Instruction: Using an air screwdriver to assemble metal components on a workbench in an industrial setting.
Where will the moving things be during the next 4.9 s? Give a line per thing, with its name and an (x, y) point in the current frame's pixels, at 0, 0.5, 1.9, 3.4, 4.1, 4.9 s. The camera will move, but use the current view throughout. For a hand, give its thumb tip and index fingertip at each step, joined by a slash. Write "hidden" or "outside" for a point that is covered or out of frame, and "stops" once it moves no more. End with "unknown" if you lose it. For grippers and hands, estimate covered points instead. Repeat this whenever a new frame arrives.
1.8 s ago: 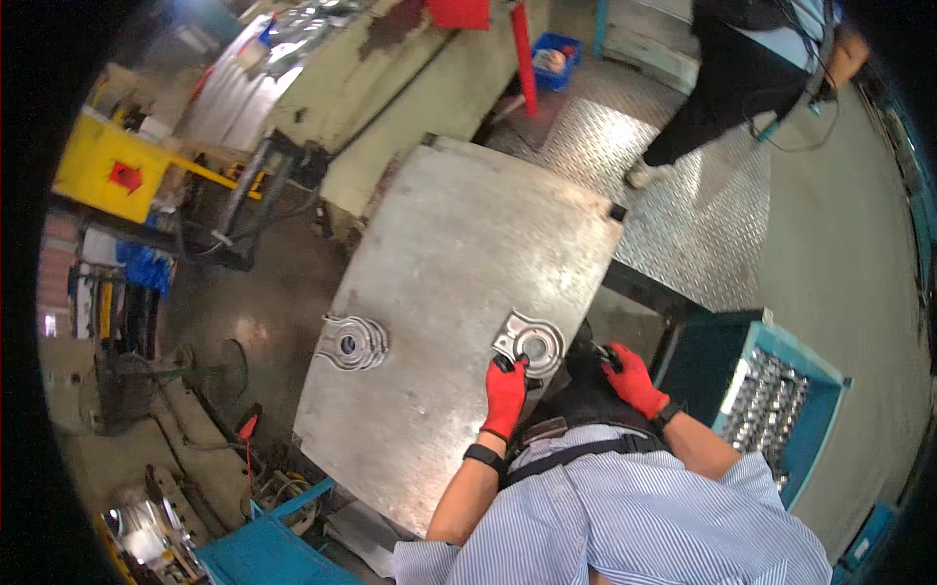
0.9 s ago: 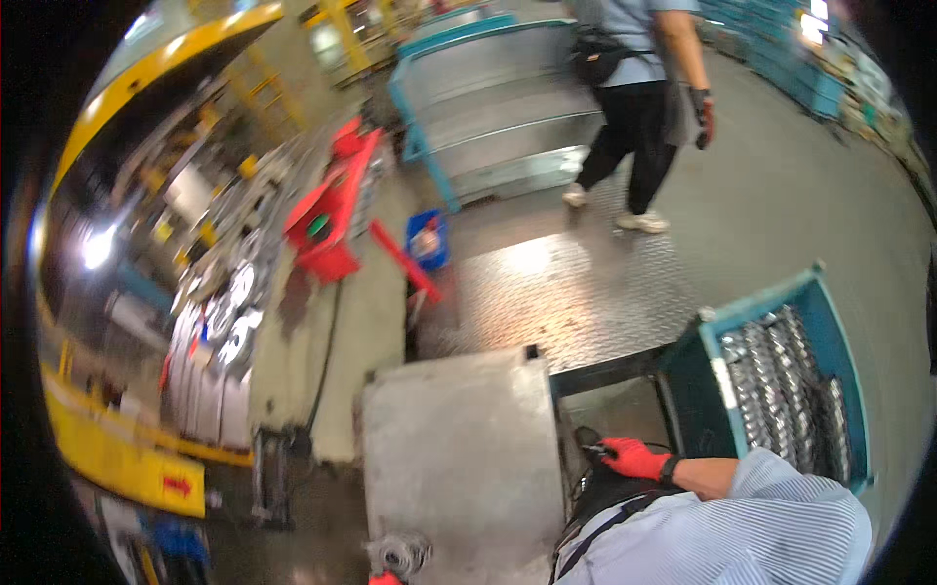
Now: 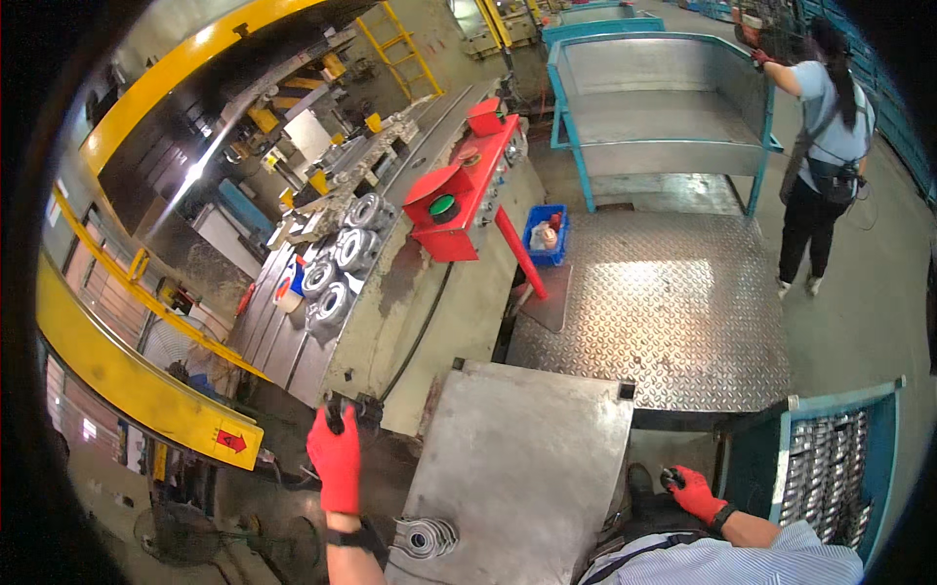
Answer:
small black air tool: (672, 478) (724, 449) (672, 496) (631, 519) (630, 521) (644, 504)
stamped metal ring bracket: (332, 304) (339, 297) (573, 487) (584, 509) (581, 510) (578, 516)
left hand: (349, 409)/(336, 409) (364, 306)/(330, 291) (579, 525)/(575, 527) (583, 518)/(575, 510) (582, 517)/(573, 510) (573, 530)/(572, 526)
right hand: (668, 485)/(672, 470) (717, 452)/(721, 445) (666, 504)/(666, 487) (630, 528)/(627, 513) (631, 529)/(628, 511) (641, 514)/(638, 497)

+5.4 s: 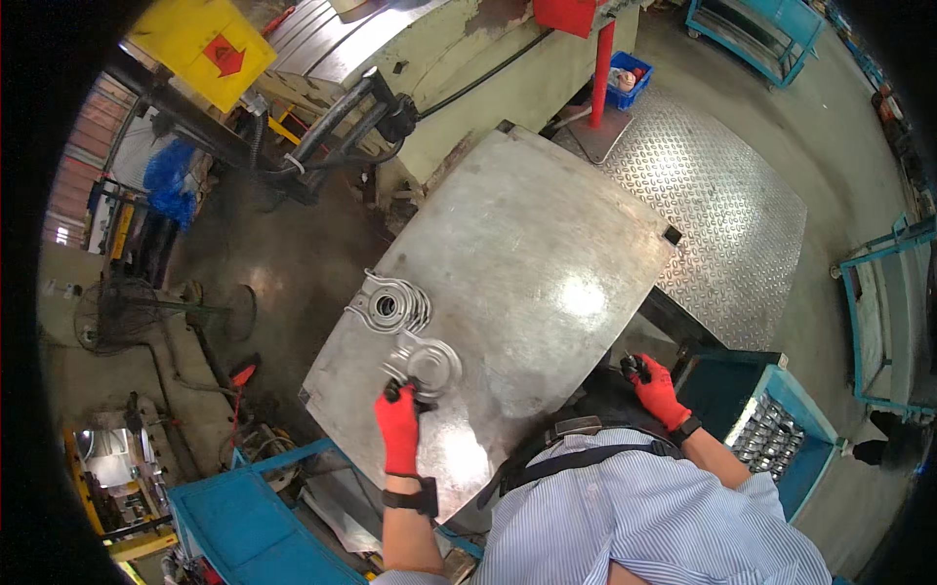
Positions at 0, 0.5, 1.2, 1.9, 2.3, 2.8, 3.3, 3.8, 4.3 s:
small black air tool: (638, 367) (648, 374) (650, 382) (664, 364) (716, 328) (738, 337) (712, 324) (675, 330) (650, 379)
stamped metal ring bracket: (425, 366) (378, 301) stops
stamped metal ring bracket: outside outside outside outside outside outside (476, 3) (532, 255) (550, 307)
left hand: (409, 382)/(411, 389) (361, 311)/(348, 316) (362, 315)/(349, 324) (356, 164)/(331, 152) outside outside (474, 27)/outside (515, 209)/(526, 194) (531, 329)/(531, 343)
right hand: (632, 374)/(635, 356) (644, 377)/(648, 363) (644, 386)/(649, 373) (658, 369)/(664, 356) (710, 331)/(715, 321) (732, 336)/(735, 334) (706, 324)/(709, 317) (673, 340)/(675, 326) (642, 388)/(646, 368)

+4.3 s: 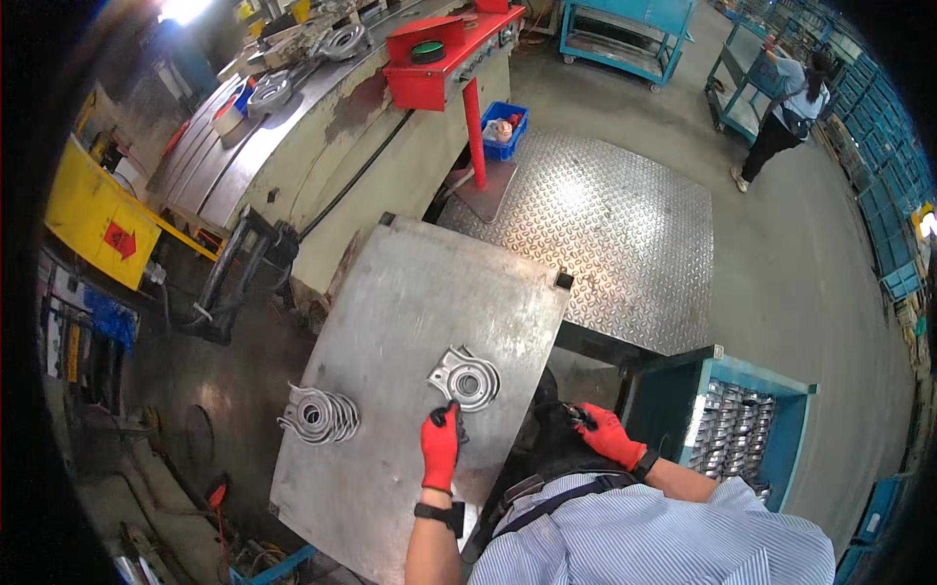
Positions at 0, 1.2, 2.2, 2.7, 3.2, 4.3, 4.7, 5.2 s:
small black air tool: (581, 418) (528, 450) (526, 447) (526, 446) (531, 439) (539, 439) (545, 434) (557, 432)
stamped metal ring bracket: (466, 382) (469, 442) (474, 437) (474, 436) (474, 434) (411, 466) (348, 482) (350, 484)
left hand: (453, 407)/(459, 418) (469, 455)/(474, 460) (474, 450)/(474, 452) (477, 448)/(475, 448) (478, 447)/(475, 447) (406, 476)/(402, 489) (388, 481)/(365, 474) (468, 385)/(431, 381)
right hand: (576, 429)/(574, 410) (529, 460)/(521, 441) (528, 459)/(524, 440) (531, 459)/(526, 440) (532, 453)/(528, 430) (539, 450)/(536, 430) (543, 447)/(539, 425) (557, 443)/(557, 423)

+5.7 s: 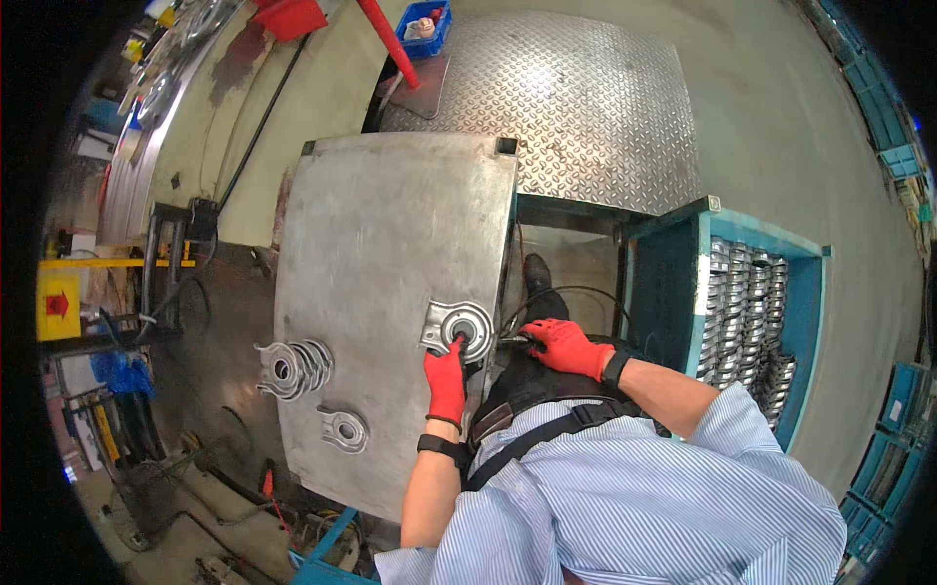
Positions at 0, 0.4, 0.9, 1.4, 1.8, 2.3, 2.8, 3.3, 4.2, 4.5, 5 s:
small black air tool: (526, 341) (521, 337) (521, 335) (522, 338) (521, 336) (518, 332) (554, 315) (546, 311) (558, 258) (598, 213) (639, 183)
stamped metal ring bracket: (460, 329) (462, 325) (465, 323) (467, 324) (467, 322) (463, 323) (419, 394) (348, 422) (342, 427) stops
left hand: (458, 337)/(451, 328) (464, 335)/(454, 325) (468, 332)/(455, 323) (469, 333)/(456, 323) (469, 333)/(454, 325) (467, 331)/(452, 326) (411, 409)/(410, 407) (352, 439)/(348, 441) (216, 265)/(206, 260) (177, 121)/(174, 127) (181, 99)/(151, 103)
right hand: (531, 352)/(524, 328) (526, 349)/(519, 328) (526, 346)/(518, 326) (528, 349)/(522, 327) (528, 350)/(522, 329) (528, 343)/(522, 319) (550, 327)/(544, 307) (543, 322)/(536, 304) (554, 272)/(555, 251) (592, 221)/(594, 207) (636, 178)/(635, 178)

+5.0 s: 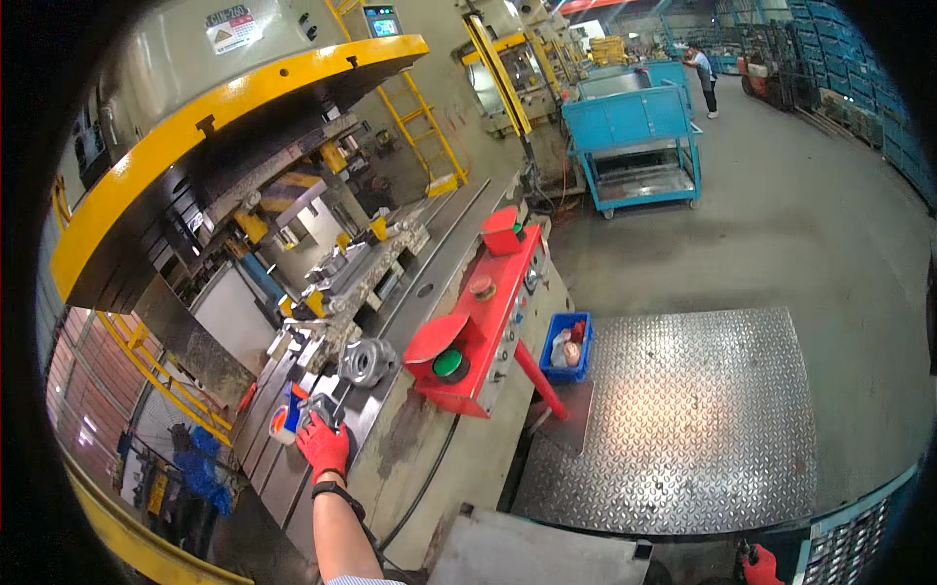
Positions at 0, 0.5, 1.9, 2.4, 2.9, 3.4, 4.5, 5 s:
small black air tool: (747, 551) (743, 551) outside outside outside outside outside outside
stamped metal ring bracket: (321, 411) (337, 422) outside outside outside outside stops
left hand: (340, 426)/(308, 411) (356, 435)/(321, 417) outside outside outside outside outside outside
right hand: (743, 552)/(745, 543) (734, 557)/(739, 549) outside outside outside outside outside outside

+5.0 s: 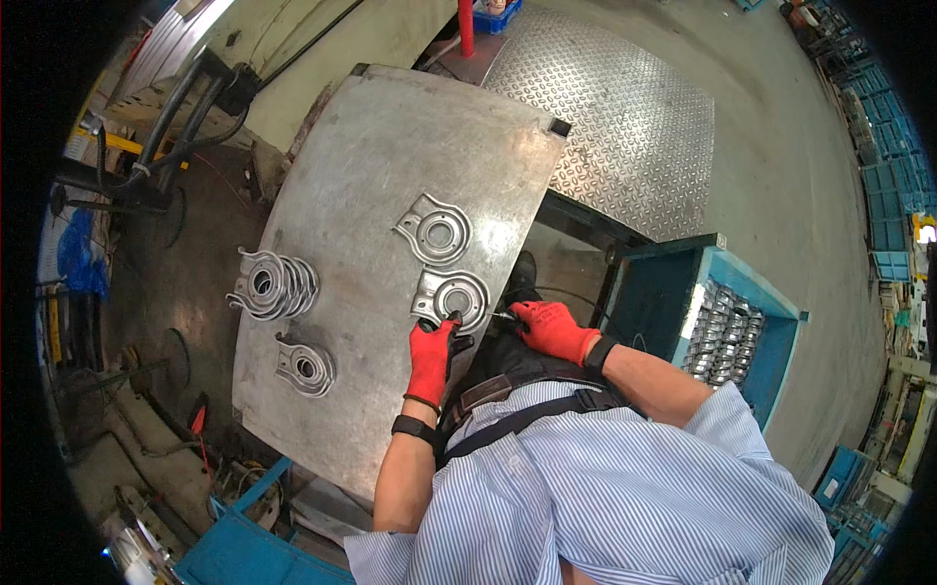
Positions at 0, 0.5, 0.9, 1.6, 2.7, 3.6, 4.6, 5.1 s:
small black air tool: (511, 317) (512, 315) (513, 311) (512, 315) (503, 310) (546, 305) (527, 307) (543, 310)
stamped metal ring bracket: (452, 300) (453, 300) (454, 300) (453, 299) hidden (305, 364) hidden hidden
stamped metal ring bracket: (435, 231) (435, 231) (435, 231) (435, 231) (435, 231) (435, 231) (425, 238) (427, 265)
left hand: (455, 315)/(453, 314) (456, 316)/(453, 314) (457, 317)/(452, 312) (456, 319)/(452, 312) (396, 390)/(386, 375) (296, 389)/(295, 396) (399, 256)/(386, 247) (411, 265)/(403, 265)
right hand: (519, 331)/(515, 311) (517, 330)/(516, 310) (517, 328)/(515, 304) (517, 333)/(518, 314) (506, 323)/(506, 295) (544, 316)/(539, 293) (523, 320)/(525, 300) (533, 326)/(537, 305)

